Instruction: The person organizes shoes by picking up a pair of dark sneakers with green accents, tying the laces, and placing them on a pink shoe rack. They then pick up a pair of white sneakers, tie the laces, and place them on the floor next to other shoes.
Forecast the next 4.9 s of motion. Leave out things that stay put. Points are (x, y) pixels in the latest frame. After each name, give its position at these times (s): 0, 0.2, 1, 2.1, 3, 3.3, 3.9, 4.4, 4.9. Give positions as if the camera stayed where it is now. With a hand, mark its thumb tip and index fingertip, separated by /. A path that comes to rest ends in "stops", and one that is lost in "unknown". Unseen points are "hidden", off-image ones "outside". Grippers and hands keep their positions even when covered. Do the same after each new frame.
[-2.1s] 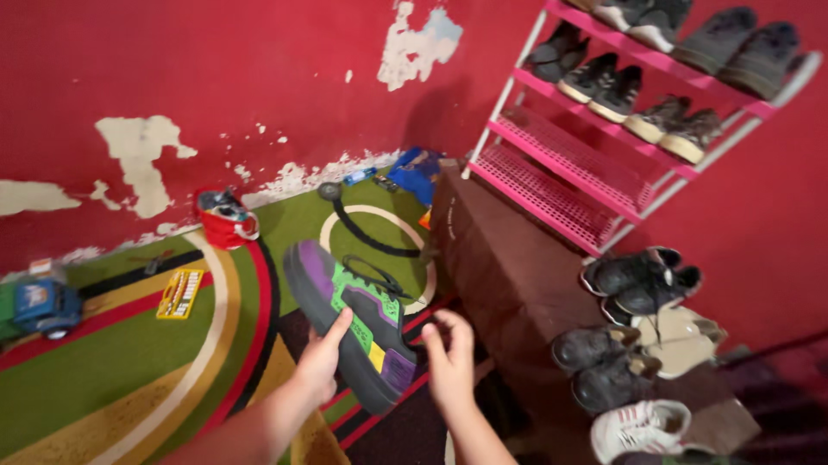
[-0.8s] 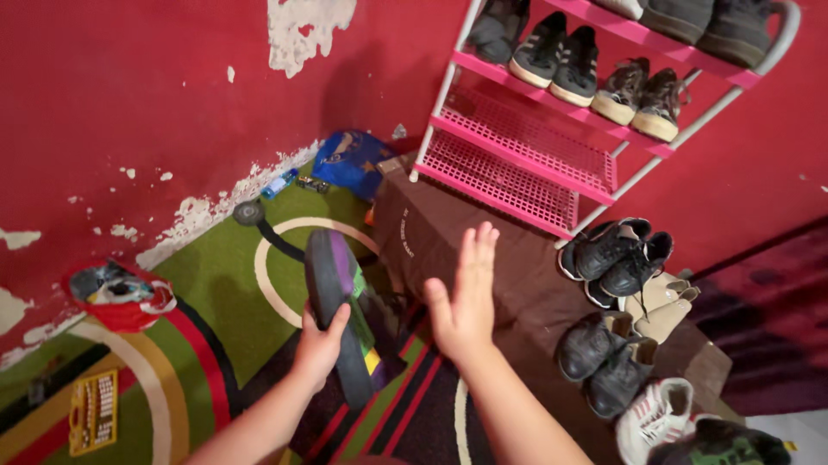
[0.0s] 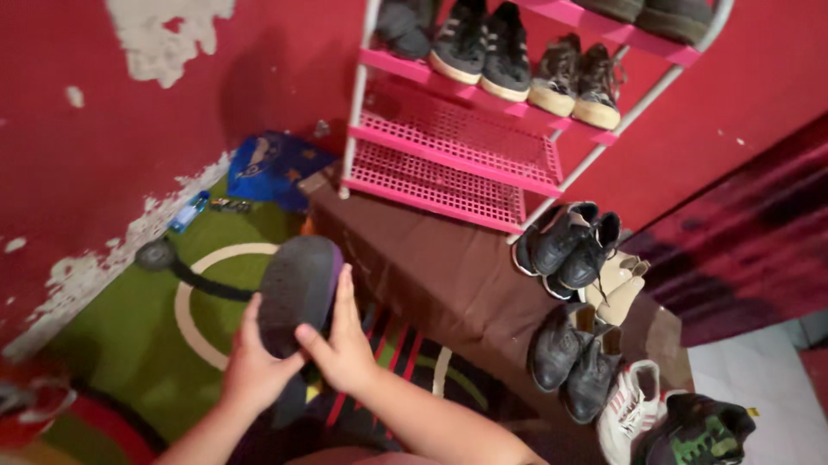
dark sneaker with green and purple accents: (300, 316) (362, 279) (512, 231) (511, 233) (528, 281) (548, 329) (575, 436) outside (560, 418)
left hand: (309, 348)/(252, 295) (361, 314)/(318, 243) (497, 264)/(499, 199) (501, 243)/(525, 203) (478, 204)/(471, 219) (477, 222)/(475, 254) (502, 283)/(492, 312) (518, 332)/(506, 359) (547, 306)/(546, 358)
right hand: (304, 329)/(352, 268) (384, 266)/(407, 230) (510, 234)/(543, 224) (553, 191)/(607, 182) (569, 301)/(569, 312) (586, 416)/(566, 388) outside outside outside

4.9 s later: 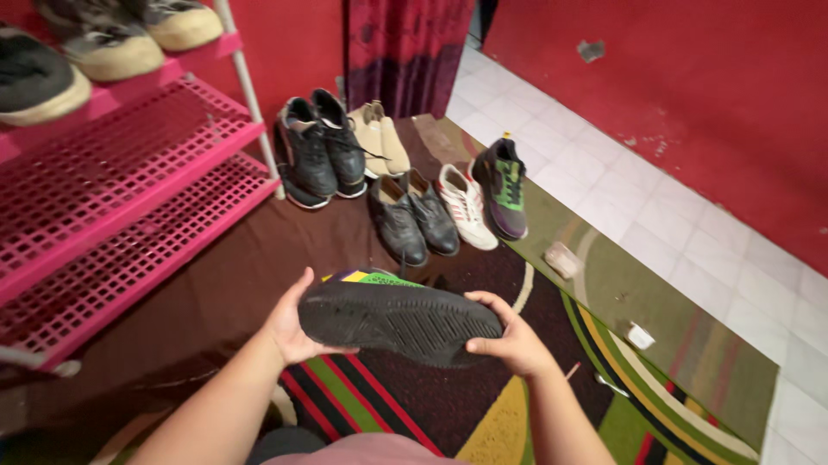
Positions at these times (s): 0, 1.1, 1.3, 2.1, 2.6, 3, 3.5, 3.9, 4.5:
dark sneaker with green and purple accents: (399, 319) (172, 207) (147, 190) (114, 184) (70, 214) outside outside outside outside
left hand: (305, 269)/(353, 292) (118, 235)/(110, 174) (97, 219)/(69, 163) (62, 294)/(28, 291) outside outside outside outside outside
right hand: (468, 349)/(467, 299) (288, 190)/(271, 210) (260, 170)/(248, 181) (193, 166)/(183, 177) (154, 203)/(140, 212) (76, 233)/(67, 238) outside outside outside

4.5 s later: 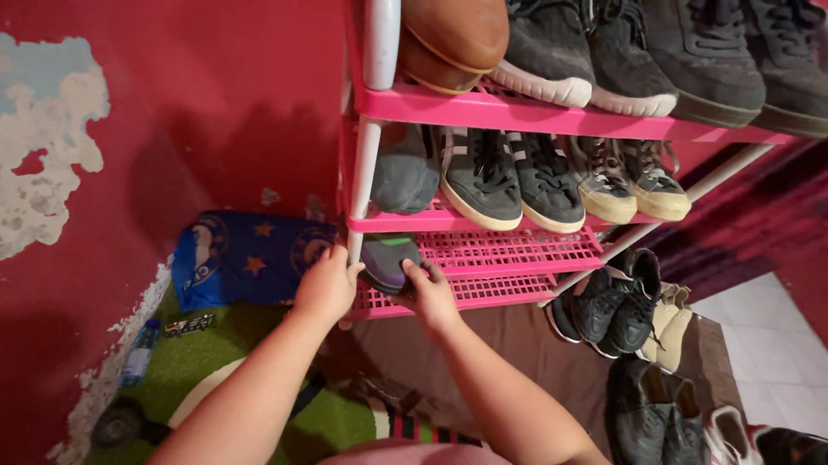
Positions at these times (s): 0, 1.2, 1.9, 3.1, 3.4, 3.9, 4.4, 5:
dark sneaker with green and purple accents: (391, 256) (414, 246) hidden hidden hidden hidden hidden hidden
dark sneaker with green and purple accents: (796, 451) (796, 451) (796, 451) outside outside outside outside outside
left hand: (361, 265)/(345, 252) (493, 394)/(484, 363) outside outside outside outside outside outside/(767, 461)
right hand: (409, 263)/(407, 259) (593, 441)/(580, 422) outside outside outside outside outside outside

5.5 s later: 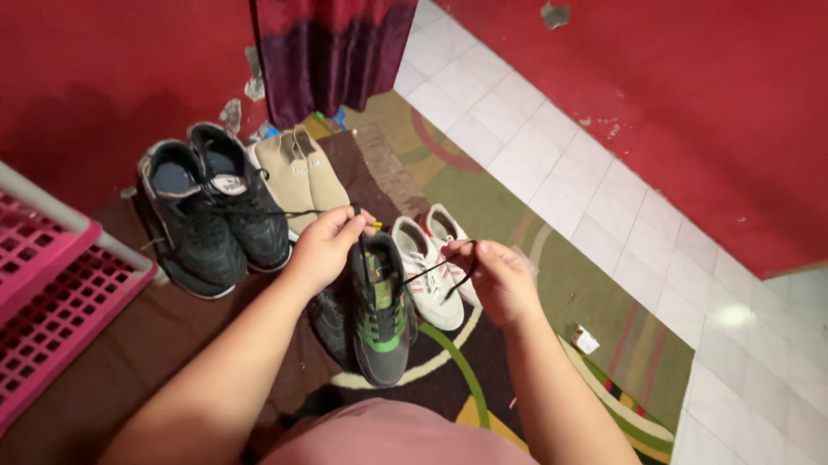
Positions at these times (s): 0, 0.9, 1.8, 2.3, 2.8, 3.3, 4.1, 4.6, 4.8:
dark sneaker with green and purple accents: (380, 307) (439, 362) (459, 400) (405, 349) (410, 340) (391, 346) (372, 327) (364, 312) (364, 312)
left hand: (362, 220)/(372, 224) (399, 166)/(411, 167) (435, 272)/(431, 250) (372, 309)/(379, 339) (431, 332)/(444, 316) (408, 405)/(410, 400) (202, 305)/(211, 302) (181, 324)/(191, 318) (316, 293)/(305, 280)
right hand: (484, 247)/(466, 253) (505, 183)/(487, 157) (456, 244)/(453, 230) (437, 367)/(435, 374) (467, 386)/(464, 390) (411, 429)/(419, 432) (500, 297)/(493, 307) (477, 266)/(470, 267) (420, 276)/(419, 267)

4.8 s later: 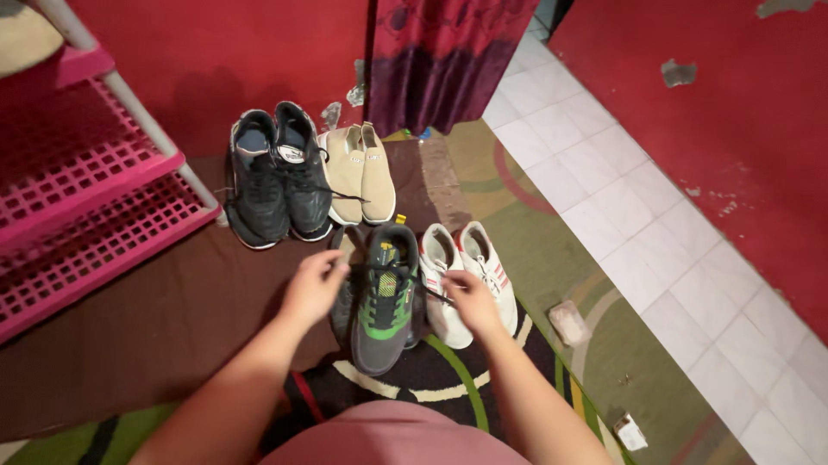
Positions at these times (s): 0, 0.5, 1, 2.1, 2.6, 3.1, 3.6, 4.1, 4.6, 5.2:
dark sneaker with green and purple accents: (384, 297) (375, 296) (360, 296) (378, 298) stops
left hand: (345, 267)/(340, 253) (348, 280)/(342, 274) (329, 291)/(321, 281) (357, 287)/(351, 279) (365, 282)/(356, 284) (361, 280)/(355, 279) (357, 277)/(348, 278) (351, 272)/(341, 275) (361, 271)/(363, 276) (373, 267)/(378, 267)
right hand: (444, 281)/(447, 273) (405, 291)/(413, 289) (386, 268)/(389, 263) (406, 293)/(415, 273) (405, 290)/(413, 283) (408, 293)/(411, 294) (408, 287)/(418, 295) (414, 283)/(420, 291) (422, 274)/(418, 279) (394, 271)/(390, 267)

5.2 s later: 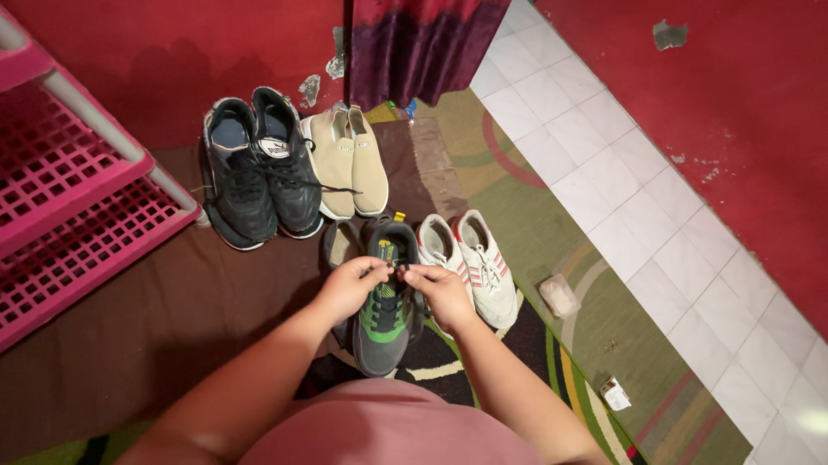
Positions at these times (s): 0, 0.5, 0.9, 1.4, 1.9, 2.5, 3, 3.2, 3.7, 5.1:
left hand: (385, 271)/(390, 270) (385, 279)/(377, 273) (385, 285)/(377, 275) (383, 285)/(381, 271) (387, 293)/(382, 286) (374, 290)/(364, 291) (352, 269)/(357, 275) (354, 269)/(354, 277) (371, 280)/(374, 292) (332, 291)/(320, 308)
right hand: (409, 277)/(403, 271) (406, 287)/(406, 273) (393, 300)/(389, 290) (393, 285)/(397, 280) (401, 285)/(396, 289) (416, 271)/(425, 264) (423, 274)/(430, 274) (414, 276)/(426, 269) (437, 266)/(436, 273) (456, 269)/(461, 287)

